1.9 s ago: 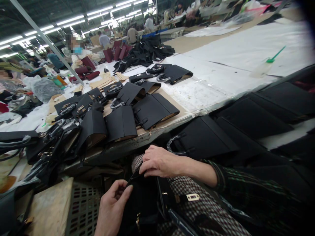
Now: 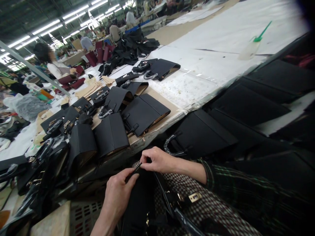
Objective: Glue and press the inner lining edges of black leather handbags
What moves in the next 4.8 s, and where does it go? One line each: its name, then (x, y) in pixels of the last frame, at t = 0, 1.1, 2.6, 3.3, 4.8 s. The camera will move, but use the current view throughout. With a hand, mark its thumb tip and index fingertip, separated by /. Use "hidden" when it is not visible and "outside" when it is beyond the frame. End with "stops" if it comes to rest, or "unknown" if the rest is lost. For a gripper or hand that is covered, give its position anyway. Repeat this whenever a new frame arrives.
black leather handbag: (147, 202) (150, 218) (147, 226) (162, 220) (166, 222)
left hand: (137, 174)/(139, 171) (138, 184)/(137, 194) (147, 187)/(145, 184) (146, 209)/(151, 203) (157, 201)/(156, 199)
right hand: (144, 166)/(144, 166) (144, 181)/(136, 182) (170, 229)/(161, 182) (183, 196)/(170, 185) (174, 199)/(179, 203)

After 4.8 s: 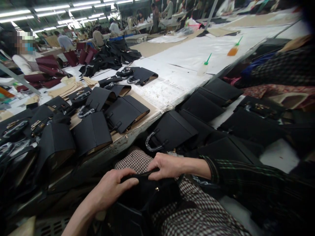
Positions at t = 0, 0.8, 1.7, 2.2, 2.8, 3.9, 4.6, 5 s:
black leather handbag: (145, 198) (147, 198) (144, 197) (144, 201) (143, 202) (142, 203) (143, 204) (139, 204)
left hand: (138, 181)/(137, 183) (137, 180)/(127, 192) (135, 178)/(126, 189) (135, 178)/(128, 189) (135, 178)/(126, 188) (135, 186)/(134, 188) (122, 185)/(119, 196) (115, 187)/(115, 198)
right hand: (152, 179)/(156, 181) (153, 175)/(155, 180) (155, 166)/(161, 173) (147, 176)/(143, 173) (146, 175)/(145, 174) (148, 182)/(147, 185) (137, 186)/(146, 183) (134, 186)/(139, 184)

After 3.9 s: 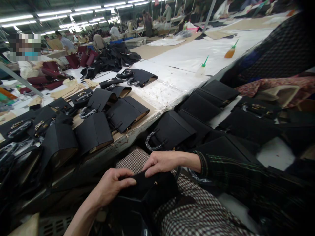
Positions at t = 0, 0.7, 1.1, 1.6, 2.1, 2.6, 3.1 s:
left hand: (136, 181)/(135, 184) (123, 180)/(121, 191) (117, 183)/(116, 194) (117, 188)/(116, 199) (121, 184)/(120, 195) (118, 185)/(115, 181) (116, 184)/(112, 197)
right hand: (148, 177)/(147, 181) (138, 181)/(146, 179) (135, 182)/(140, 180) (135, 181)/(144, 178) (155, 184)/(151, 183) (134, 172)/(135, 171) (133, 176)/(125, 169)

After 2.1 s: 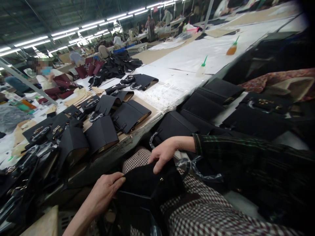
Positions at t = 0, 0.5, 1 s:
left hand: (126, 177)/(126, 187) (124, 178)/(121, 176) (122, 177)/(119, 188)
right hand: (156, 177)/(154, 177) (138, 167)/(139, 167) (137, 171)/(130, 165)

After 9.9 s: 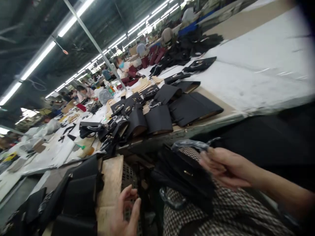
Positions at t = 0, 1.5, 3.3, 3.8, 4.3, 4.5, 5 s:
black leather handbag: (185, 178) (185, 172) (187, 174) (175, 176) (169, 179) (173, 180) (172, 181)
left hand: (136, 197)/(129, 187) (170, 161)/(164, 159) unknown
right hand: (207, 149)/(221, 171) (231, 201)/(218, 174) (222, 207)/(216, 201) (178, 162)/(174, 157) (169, 162)/(169, 157) (172, 161)/(176, 158) (171, 159)/(174, 159)

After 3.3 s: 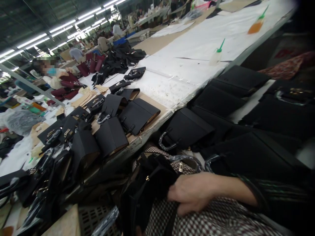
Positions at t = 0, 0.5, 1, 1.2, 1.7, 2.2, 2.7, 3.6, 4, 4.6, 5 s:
black leather handbag: (148, 190) (137, 206) (133, 213) (136, 211) (136, 213) (139, 212) (138, 214) (141, 212) (141, 212) (140, 208) (142, 208)
right hand: (179, 210)/(174, 203) (136, 184)/(132, 178) (128, 187)/(128, 180) (131, 185)/(134, 178) (130, 182)/(133, 179) (134, 181)/(136, 180) (135, 185)/(138, 181) (137, 181)/(136, 181) (137, 181)/(136, 181) (138, 175)/(133, 170) (153, 185)/(147, 166)

